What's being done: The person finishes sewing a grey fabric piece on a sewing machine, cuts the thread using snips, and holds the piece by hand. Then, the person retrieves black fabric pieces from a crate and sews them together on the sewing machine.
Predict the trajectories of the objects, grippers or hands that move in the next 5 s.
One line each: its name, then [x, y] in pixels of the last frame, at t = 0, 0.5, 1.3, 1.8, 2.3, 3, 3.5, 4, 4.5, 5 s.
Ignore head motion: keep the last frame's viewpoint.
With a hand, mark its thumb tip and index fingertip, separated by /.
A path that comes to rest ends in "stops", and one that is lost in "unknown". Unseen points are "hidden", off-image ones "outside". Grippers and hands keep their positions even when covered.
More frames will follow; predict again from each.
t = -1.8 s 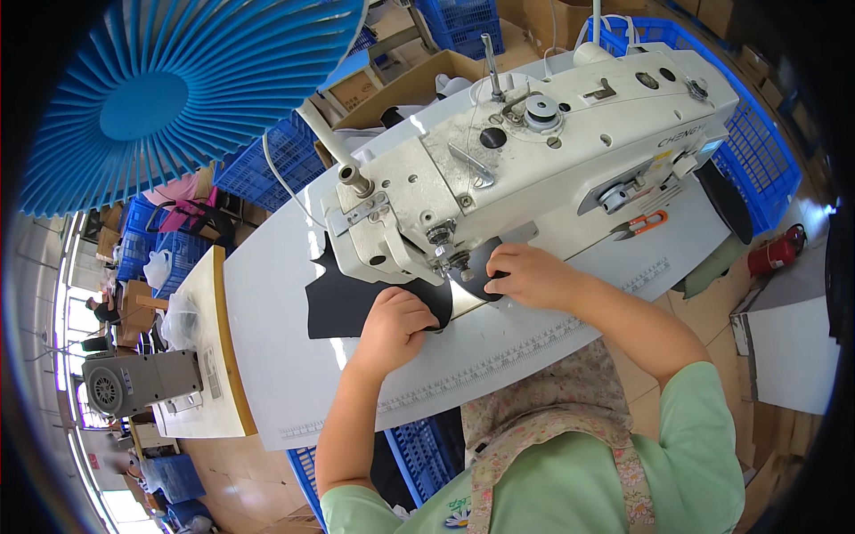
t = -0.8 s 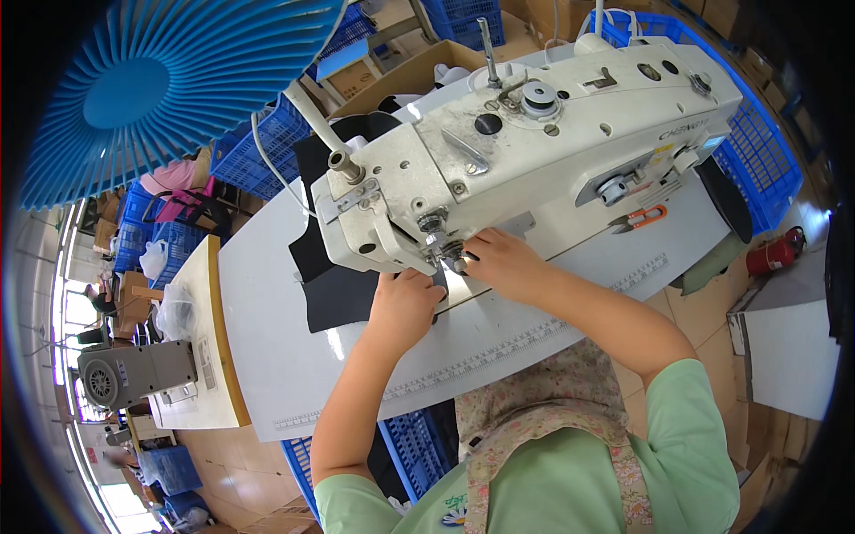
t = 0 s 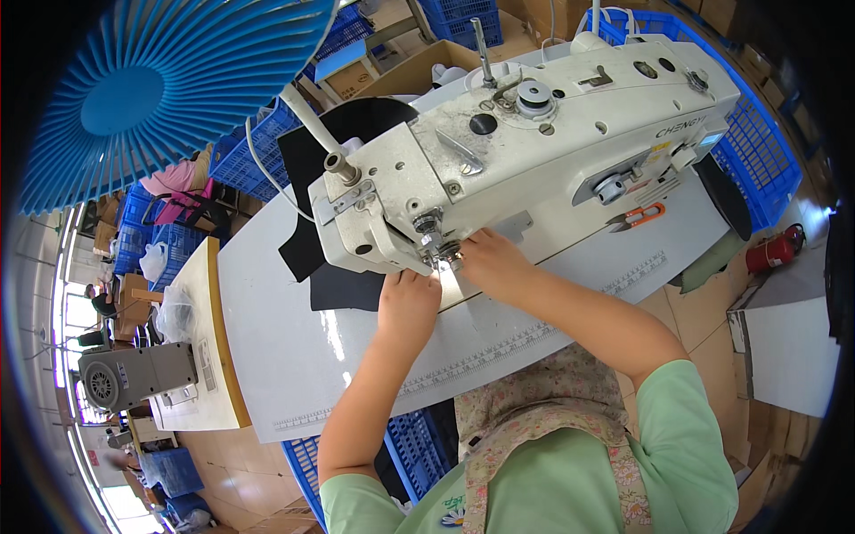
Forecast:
black fabric piece: [334, 271] [338, 276] [344, 280] [350, 282] [344, 277] [356, 294] stops
left hand: [426, 290]/[428, 283] [431, 289]/[431, 289] [428, 296]/[428, 284] [436, 291]/[435, 285] [422, 292]/[426, 269] [428, 308]/[425, 300] [424, 303]/[426, 290] [433, 304]/[437, 289] [438, 293]/[437, 280] [431, 299]/[430, 276]

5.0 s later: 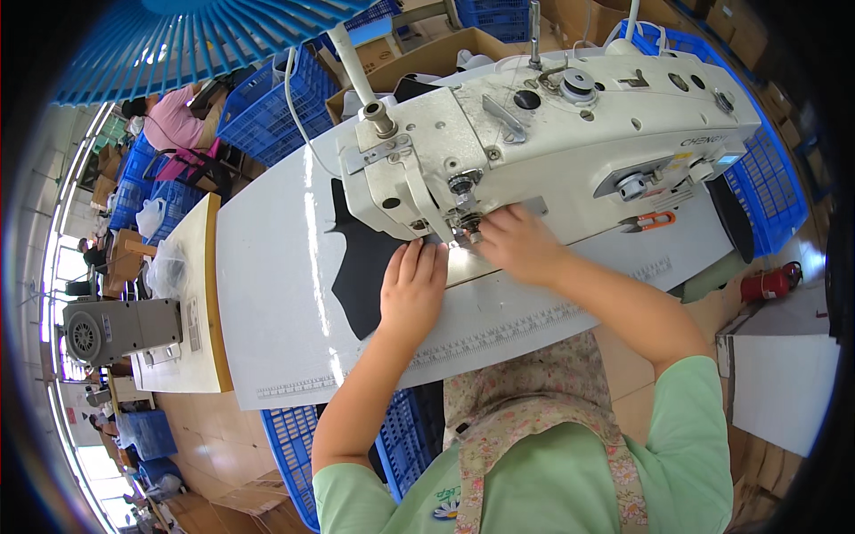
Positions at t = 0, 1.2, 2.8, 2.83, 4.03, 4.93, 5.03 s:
black fabric piece: [365, 262] [377, 258] [372, 254] [372, 253] [398, 251] [388, 260] [385, 258]
left hand: [438, 274]/[440, 251] [440, 285]/[442, 269] [424, 284]/[428, 250] [424, 285]/[427, 251] [447, 287]/[448, 275] [447, 275]/[447, 250] [441, 283]/[439, 252]
right hand: [485, 245]/[480, 235] [490, 256]/[485, 251] [489, 229]/[483, 220] [489, 228]/[482, 218] [484, 257]/[484, 251] [475, 254]/[473, 245] [491, 246]/[483, 231]

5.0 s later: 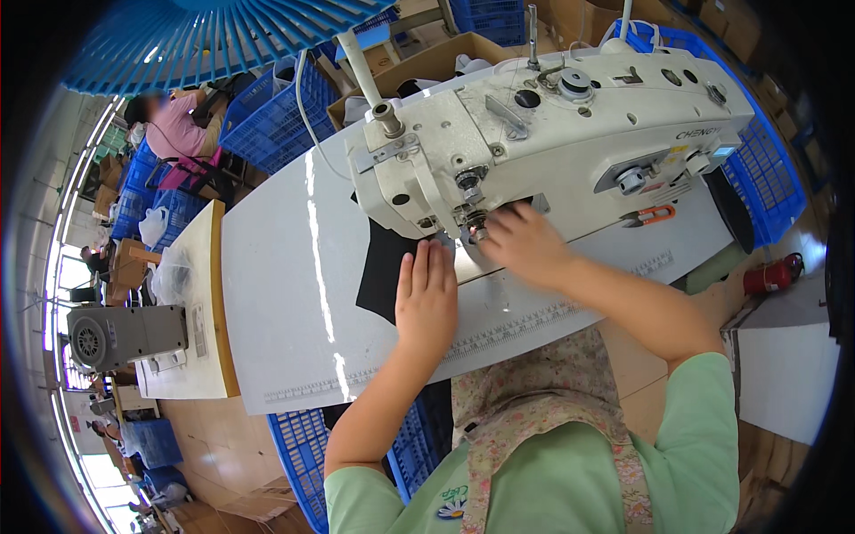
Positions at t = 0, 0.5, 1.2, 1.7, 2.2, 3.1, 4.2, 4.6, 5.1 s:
black fabric piece: [390, 260] [410, 251] [421, 252] [418, 255] [414, 254] [417, 251] [410, 248] [400, 248] [399, 253]
left hand: [446, 284]/[444, 253] [446, 295]/[440, 272] [452, 299]/[447, 275] [458, 296]/[452, 272] [461, 283]/[453, 263] [457, 286]/[457, 280] [454, 272]/[454, 267] [452, 262]/[456, 250] [472, 256]/[464, 241]
right hand: [494, 245]/[486, 231] [486, 270]/[480, 262] [486, 272]/[487, 267] [483, 264]/[485, 260] [483, 254]/[482, 246] [477, 267]/[481, 258] [485, 264]/[488, 260] [480, 261]/[479, 248] [542, 306]/[531, 287]

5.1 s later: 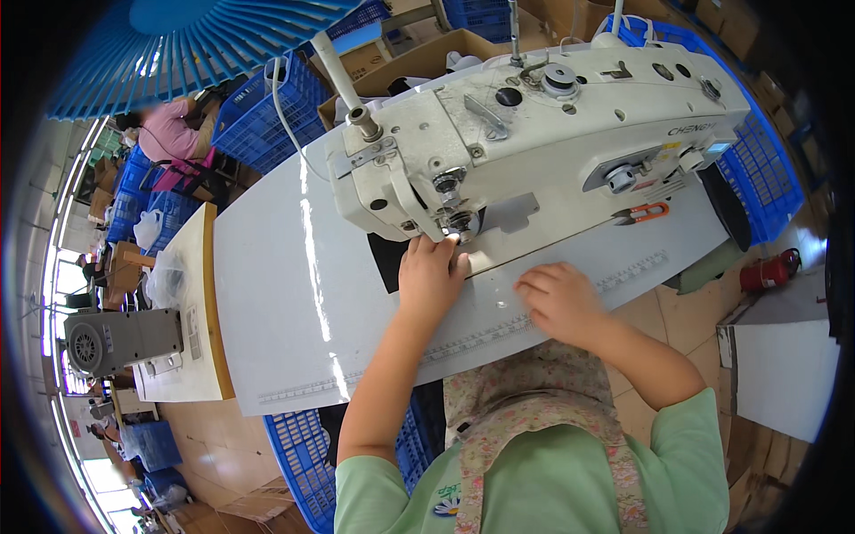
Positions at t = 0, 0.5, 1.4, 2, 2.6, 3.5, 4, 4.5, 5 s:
black fabric piece: [389, 254] [396, 258] [388, 256] [393, 257] [394, 258] [405, 248] [411, 255] [409, 252] [407, 248]
orange thread snips: [641, 214] [641, 214] [528, 256] [485, 245] [479, 243] [623, 242] stops
left hand: [462, 255]/[454, 240] [469, 241]/[460, 237] [455, 241]/[449, 244] [459, 242]/[453, 248] [460, 242]/[452, 249] [422, 289]/[433, 259] [426, 315]/[440, 298] [417, 280]/[428, 255] [425, 274]/[437, 264]
right hand: [533, 307]/[521, 287] [612, 254]/[607, 233] [536, 258]/[525, 233] [500, 263]/[489, 235] [498, 261]/[486, 237] [487, 255]/[477, 243] [484, 246]/[478, 241] [485, 243]/[484, 238] [484, 253]/[486, 251]

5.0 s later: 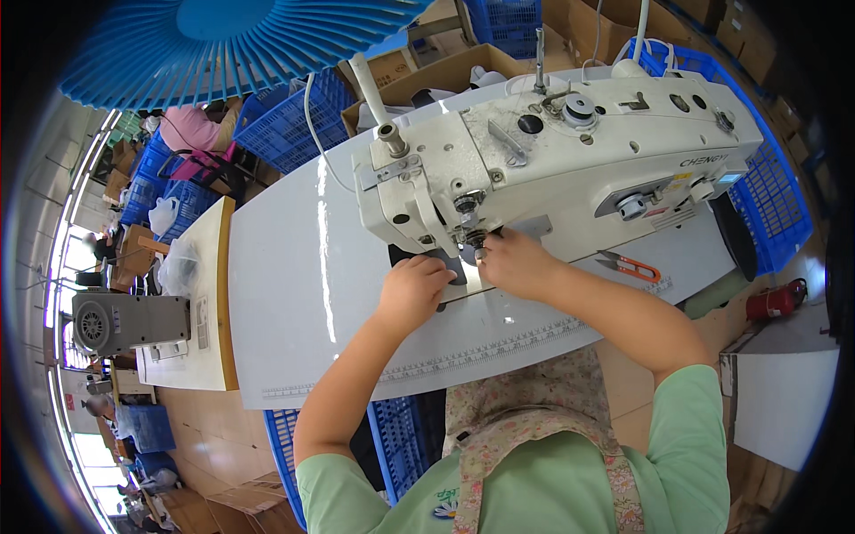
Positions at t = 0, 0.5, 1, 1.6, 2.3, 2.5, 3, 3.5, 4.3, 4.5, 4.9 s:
black fabric piece: [421, 259] [401, 252] [397, 253] [399, 253] [401, 251] [400, 251] hidden hidden hidden [421, 260] [411, 257]
left hand: [437, 286]/[449, 276] [441, 278]/[448, 272] [443, 271]/[453, 260] [442, 274]/[455, 261] [444, 277]/[453, 265] [445, 275]/[449, 264] [441, 271]/[445, 260] [436, 257]/[437, 253] [427, 252]/[427, 244] [424, 268]/[430, 259] [433, 281]/[439, 264]
right hand: [496, 269]/[498, 267] [490, 265]/[488, 261] [499, 254]/[489, 242] [498, 250]/[497, 246] [494, 267]/[495, 261] [491, 272]/[493, 268] [479, 281]/[479, 277] [474, 279]/[471, 270] [479, 264]/[476, 254] [486, 256]/[486, 253] [488, 251]/[489, 252]

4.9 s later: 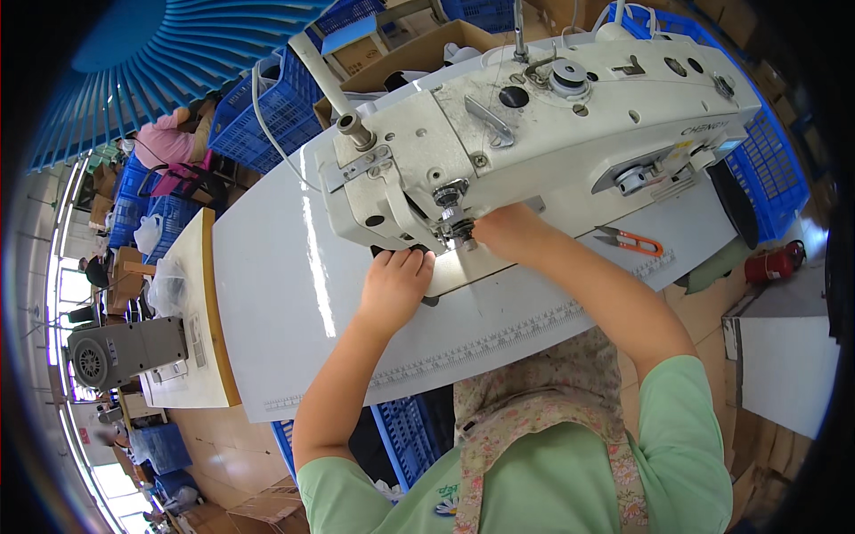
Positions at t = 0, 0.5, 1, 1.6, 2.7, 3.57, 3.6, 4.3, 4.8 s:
black fabric piece: [398, 250] [402, 252] [404, 253] [399, 252] [427, 250] hidden hidden hidden hidden
left hand: [424, 272]/[428, 254] [429, 275]/[434, 260] [437, 277]/[440, 267] [441, 273]/[440, 270] [426, 274]/[431, 262] [443, 265]/[442, 258] stops
right hand: [479, 236]/[479, 236] [481, 240]/[480, 232] [487, 252]/[487, 247] [473, 265]/[472, 261] [488, 251]/[487, 249] [469, 255]/[465, 248] [469, 255]/[464, 247] [478, 256]/[477, 253] [477, 257]/[474, 252]

